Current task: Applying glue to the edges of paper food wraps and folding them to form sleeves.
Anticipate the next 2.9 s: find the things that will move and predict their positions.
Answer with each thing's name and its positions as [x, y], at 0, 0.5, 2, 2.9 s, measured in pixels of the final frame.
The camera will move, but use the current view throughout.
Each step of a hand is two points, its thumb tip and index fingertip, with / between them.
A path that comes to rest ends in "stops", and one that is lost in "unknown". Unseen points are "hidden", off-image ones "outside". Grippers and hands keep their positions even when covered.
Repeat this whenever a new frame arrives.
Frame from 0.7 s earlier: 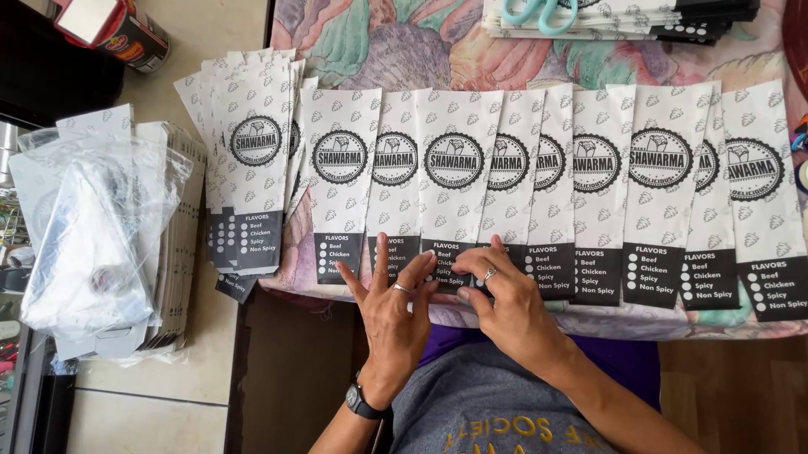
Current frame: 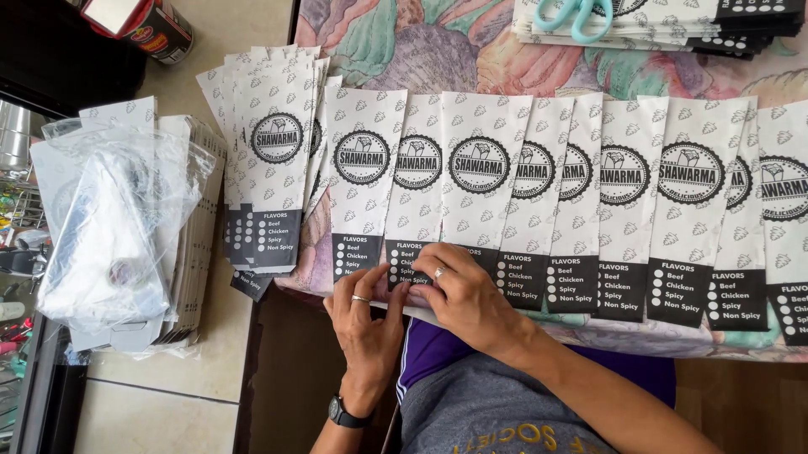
left hand: [403, 281]/[387, 267] [410, 283]/[377, 267] [343, 276]/[308, 274] [603, 307]/[614, 281]
right hand: [417, 285]/[415, 268] [438, 283]/[419, 275] [380, 270]/[367, 272] [643, 302]/[645, 291]

